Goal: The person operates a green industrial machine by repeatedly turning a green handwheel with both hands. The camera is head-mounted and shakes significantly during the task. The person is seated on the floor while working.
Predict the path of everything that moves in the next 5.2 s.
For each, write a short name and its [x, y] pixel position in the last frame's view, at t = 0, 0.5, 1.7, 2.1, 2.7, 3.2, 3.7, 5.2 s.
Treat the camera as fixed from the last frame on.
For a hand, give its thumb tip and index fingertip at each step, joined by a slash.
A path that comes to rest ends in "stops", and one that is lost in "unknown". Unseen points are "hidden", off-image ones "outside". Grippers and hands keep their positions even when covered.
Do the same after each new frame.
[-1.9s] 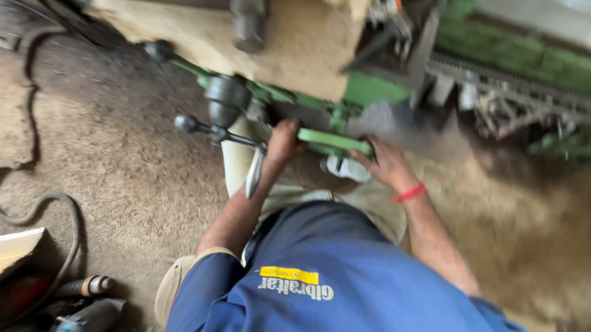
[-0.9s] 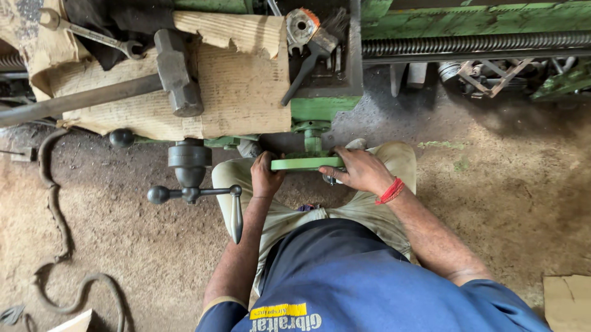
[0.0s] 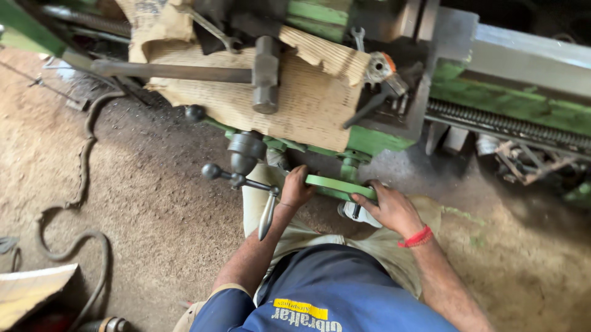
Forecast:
left hand: [316, 178]/[306, 177] [315, 176]/[306, 177] [317, 183]/[311, 174] [315, 181]/[306, 172] [327, 202]/[323, 174] [329, 196]/[324, 181] [328, 191]/[323, 178] [315, 183]/[309, 173]
right hand: [355, 197]/[369, 184] [350, 197]/[364, 187] [356, 199]/[373, 189] [351, 198]/[370, 186] [345, 188]/[359, 177] [342, 188]/[356, 176] [357, 198]/[361, 181] [351, 199]/[361, 180]

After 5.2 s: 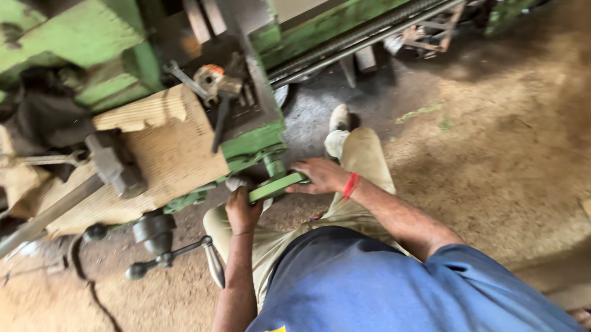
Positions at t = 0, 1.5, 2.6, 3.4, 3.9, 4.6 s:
left hand: [262, 195]/[250, 191] [256, 199]/[243, 189] [263, 202]/[250, 191] [222, 180]/[243, 184] stops
right hand: [290, 192]/[293, 166] [281, 188]/[289, 172] [283, 193]/[292, 174] [279, 193]/[293, 177] stops

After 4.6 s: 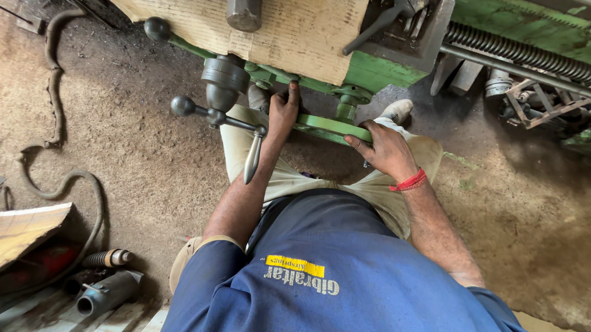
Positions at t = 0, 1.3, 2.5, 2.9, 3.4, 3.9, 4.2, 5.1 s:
left hand: [296, 83]/[295, 105] [321, 133]/[317, 111] [320, 125]/[312, 118] [318, 126]/[312, 118] [319, 122]/[310, 120] [316, 126]/[307, 119] [315, 125]/[308, 115] [307, 118]/[300, 111]
right hand: [346, 139]/[363, 133] [342, 138]/[365, 134] [341, 142]/[365, 141] [341, 143]/[364, 139] [339, 143]/[364, 141] [338, 144]/[363, 144] [337, 137]/[359, 134] [324, 134]/[344, 129]

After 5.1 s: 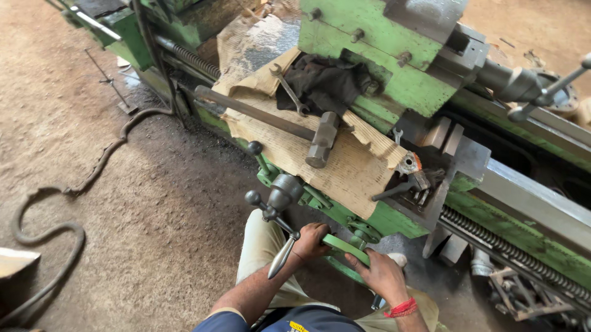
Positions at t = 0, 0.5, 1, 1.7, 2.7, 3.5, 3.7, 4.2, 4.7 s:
green handwheel: [346, 254] [349, 253] [353, 260] stops
right hand: [347, 256]/[363, 258] [349, 259]/[369, 265] [345, 261]/[365, 269] [341, 263]/[362, 272] [336, 262]/[359, 270] stops

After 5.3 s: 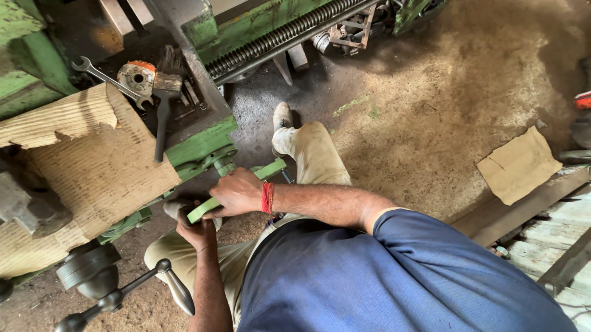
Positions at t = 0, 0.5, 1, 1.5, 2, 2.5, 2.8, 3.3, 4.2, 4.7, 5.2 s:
green handwheel: [233, 192] [226, 199] [217, 199] [214, 210] [214, 215] [227, 209] [218, 210] [214, 205] [220, 212] [228, 208] [223, 209]
left hand: [198, 200]/[195, 207] [199, 218]/[184, 210] [192, 216]/[181, 216] [201, 228]/[183, 225] [199, 224]/[186, 221] [205, 219]/[194, 217] [203, 223]/[188, 216] [216, 209]/[180, 201] [208, 223]/[176, 231] [210, 227]/[185, 233] [208, 227]/[180, 231]
right hand: [207, 224]/[234, 198] [196, 229]/[218, 204] [188, 232]/[212, 204] [190, 239]/[211, 209] [206, 229]/[211, 205] [232, 209]/[233, 187] [224, 215]/[229, 195] [211, 219]/[220, 193] [236, 206]/[236, 189] [241, 197]/[241, 179] [236, 204]/[239, 184]

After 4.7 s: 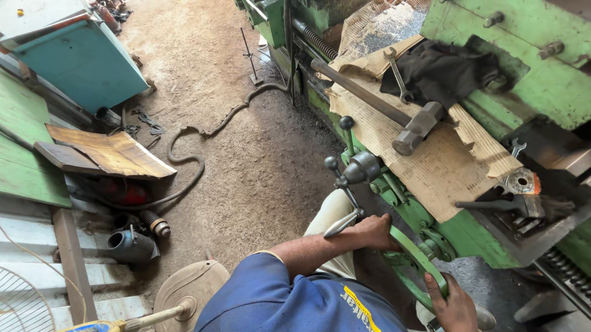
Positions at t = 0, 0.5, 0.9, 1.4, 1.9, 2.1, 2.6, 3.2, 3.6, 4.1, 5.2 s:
left hand: [402, 251]/[384, 226] [399, 248]/[383, 221] [399, 249]/[389, 216] [394, 247]/[393, 220] [395, 245]/[391, 219] [397, 244]/[395, 223] [393, 243]/[389, 216] [393, 244]/[384, 222] [391, 244]/[384, 222] [389, 241]/[384, 211] [388, 243]/[381, 214]
right hand: [428, 277]/[439, 272] [425, 274]/[436, 272] [425, 278]/[442, 278] [425, 278]/[442, 278] [424, 276]/[440, 278] [426, 274]/[440, 276] [424, 270]/[438, 273] [422, 269]/[437, 266] stops

